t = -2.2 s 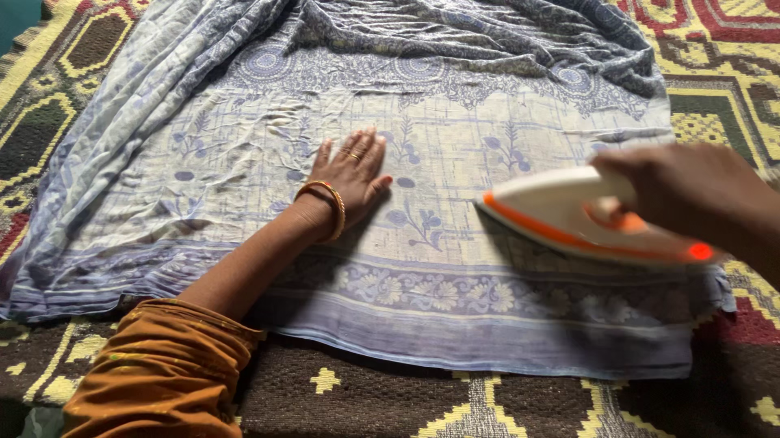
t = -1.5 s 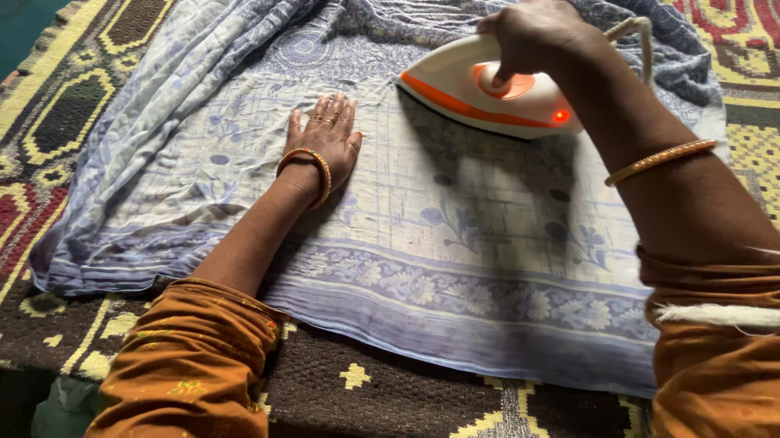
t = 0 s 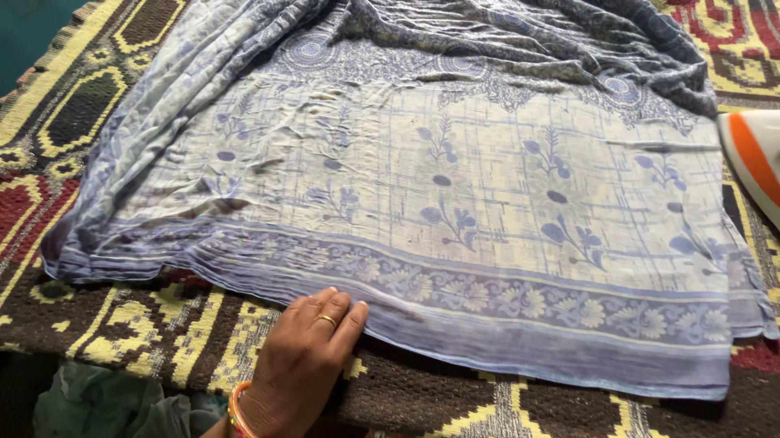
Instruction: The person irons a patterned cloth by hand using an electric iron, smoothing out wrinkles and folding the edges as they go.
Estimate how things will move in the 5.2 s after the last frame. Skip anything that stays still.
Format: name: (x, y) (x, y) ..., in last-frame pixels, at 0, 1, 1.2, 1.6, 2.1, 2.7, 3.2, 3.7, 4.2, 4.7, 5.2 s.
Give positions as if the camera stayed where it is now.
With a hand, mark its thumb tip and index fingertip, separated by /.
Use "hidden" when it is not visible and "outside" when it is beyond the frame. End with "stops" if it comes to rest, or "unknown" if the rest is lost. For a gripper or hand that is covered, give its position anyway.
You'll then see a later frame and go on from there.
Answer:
lavender and white floral cloth: (402, 183) (412, 165) (439, 151) (451, 157) (452, 169) (455, 153) (426, 167) (438, 148) (400, 157) (420, 157) (463, 136)
left hand: (345, 332)/(358, 300) (571, 383)/(556, 373) (653, 405)/(652, 396) (544, 368)/(554, 351) (217, 185)/(232, 174) (220, 173)/(256, 151) (151, 270)/(168, 256) (539, 383)/(560, 313) (561, 336)/(552, 329) (625, 361)/(624, 360) (598, 357)/(619, 341)

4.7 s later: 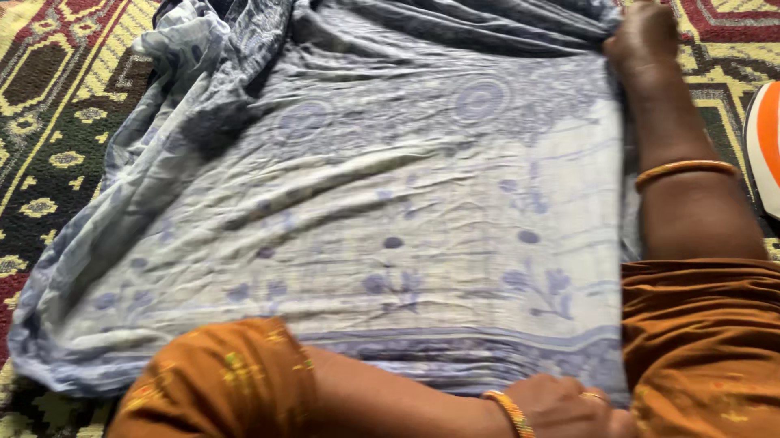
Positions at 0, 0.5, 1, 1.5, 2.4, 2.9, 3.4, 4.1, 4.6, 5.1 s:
lavender and white floral cloth: (372, 195) (395, 194) (402, 214) (391, 223) (380, 232) (374, 230) (382, 220) (400, 205) (401, 207) (395, 214)
left hand: (601, 425)/(602, 420) outside/(588, 419) (408, 410)/(412, 391) outside outside outside (432, 227)/(419, 167) (436, 132)/(437, 99) (385, 100)/(365, 69) (321, 141)/(297, 103)
right hand: (613, 43)/(628, 28) (637, 75)/(673, 41) outside/(625, 430) outside outside outside (452, 216)/(479, 156) (468, 132)/(467, 108) (515, 96)/(557, 57) (619, 153)/(672, 117)

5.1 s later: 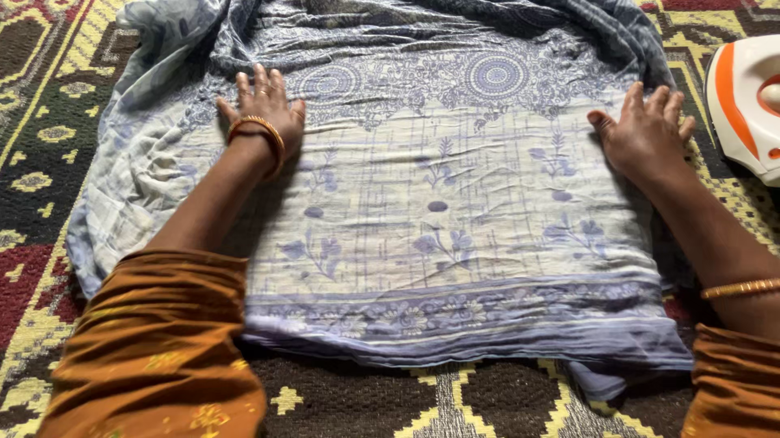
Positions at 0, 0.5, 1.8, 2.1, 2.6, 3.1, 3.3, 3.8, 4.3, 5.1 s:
lavender and white floral cloth: (384, 168) (382, 169) (385, 170) (390, 170) (380, 152) (377, 148) (379, 124) (378, 116) (377, 130) (374, 135)
left hand: (313, 103)/(289, 68) (354, 218)/(338, 170) (445, 397)/(442, 374) (467, 378)/(502, 319) (246, 81)/(202, 39) (192, 20)/(162, 10) (196, 11)/(183, 3) (311, 176)/(314, 172) (309, 294)/(341, 267) (412, 137)/(399, 102)
right hand: (579, 111)/(623, 80) (576, 223)/(602, 167) (701, 356)/(675, 346) (593, 419)/(554, 348) (616, 34)/(639, 22) (589, 10)/outside outside (680, 103)/(675, 120) (677, 265)/(687, 279) (468, 119)/(486, 80)

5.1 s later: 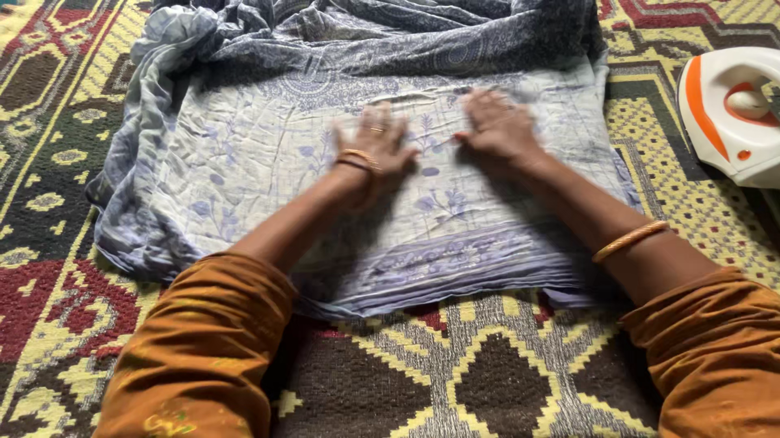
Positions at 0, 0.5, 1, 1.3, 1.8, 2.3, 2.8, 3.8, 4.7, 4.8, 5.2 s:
white and orange electric iron: (736, 114) (736, 114) (736, 114) (736, 114) (752, 116) (692, 234) (653, 269) (560, 287) (565, 271) (565, 271) (667, 225)
lavender and white floral cloth: (372, 146) (376, 147) (377, 146) (382, 150) (376, 153) (373, 156) (376, 162) (378, 163) (379, 156) stops
left hand: (409, 147)/(395, 114) (404, 167)/(392, 132) (372, 215)/(360, 171) (432, 325)/(460, 284) (508, 309)/(514, 287) (481, 300)/(475, 288) (438, 310)/(434, 310) (403, 346)/(396, 340) (438, 245)/(436, 205) (453, 189)/(439, 148) (440, 126)/(413, 95)
right hand: (462, 129)/(478, 93) (452, 159)/(474, 116) (541, 201)/(567, 150) (635, 230)/(662, 182) (689, 238)/(657, 199) (723, 252)/(663, 214) (681, 261)/(632, 230) (597, 302)/(551, 270) (592, 275)/(550, 242) (586, 273)/(549, 236) (666, 185)/(657, 145)

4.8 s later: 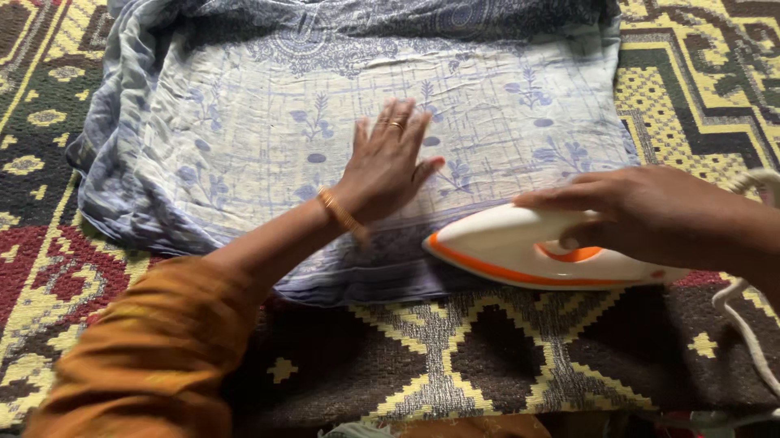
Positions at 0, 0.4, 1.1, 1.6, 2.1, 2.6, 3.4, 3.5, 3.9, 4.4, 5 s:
white and orange electric iron: (555, 248) (653, 196) (649, 163) (583, 71) (613, 139) (619, 104) (623, 273) (608, 240) (542, 68) (585, 206) (523, 88)
left hand: (442, 160)/(429, 117) (431, 95)/(403, 61) (422, 96)/(398, 63) (392, 87)/(374, 56) (379, 82)/(359, 51) (386, 111)/(366, 74) (386, 112)/(367, 75) (385, 111)/(365, 75) (385, 112)/(365, 76) (384, 111)/(365, 73) (376, 106)/(358, 71)
right hand: (575, 246)/(539, 209) (660, 157)/(653, 115) (641, 130)/(651, 78) (575, 32)/(571, 2) (606, 112)/(611, 63) (607, 71)/(613, 23) (604, 238)/(597, 177) (597, 213)/(590, 157) (531, 31)/(539, 12) (575, 171)/(575, 120) (501, 42)/(517, 21)

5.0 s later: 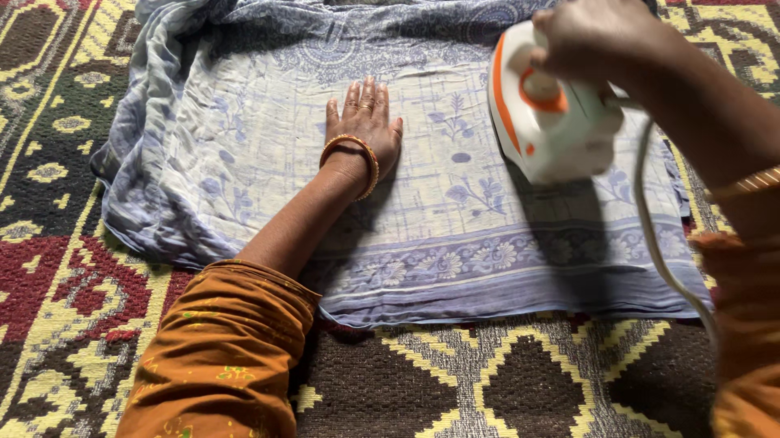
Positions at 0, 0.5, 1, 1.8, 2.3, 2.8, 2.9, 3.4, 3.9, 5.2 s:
white and orange electric iron: (551, 107) (565, 243) (507, 113) (508, 229) (449, 104) (475, 253) (460, 212) (429, 144) (452, 236) (591, 275)
left hand: (397, 120)/(379, 84) (390, 140)/(366, 99) (383, 138)/(362, 100) (368, 134)/(348, 98) (359, 131)/(342, 96) (354, 130)/(340, 96) (351, 128)/(337, 94) (345, 122)/(331, 89) (343, 122)/(328, 90) (457, 196)/(463, 153)
right hand: (530, 59)/(546, 37) (552, 209)/(561, 154) (486, 71)/(495, 43) (495, 191)/(487, 138) (426, 67)/(438, 40) (455, 214)/(444, 156) (440, 177)/(427, 128) (405, 104)/(417, 83) (431, 196)/(433, 157) (610, 276)/(550, 268)

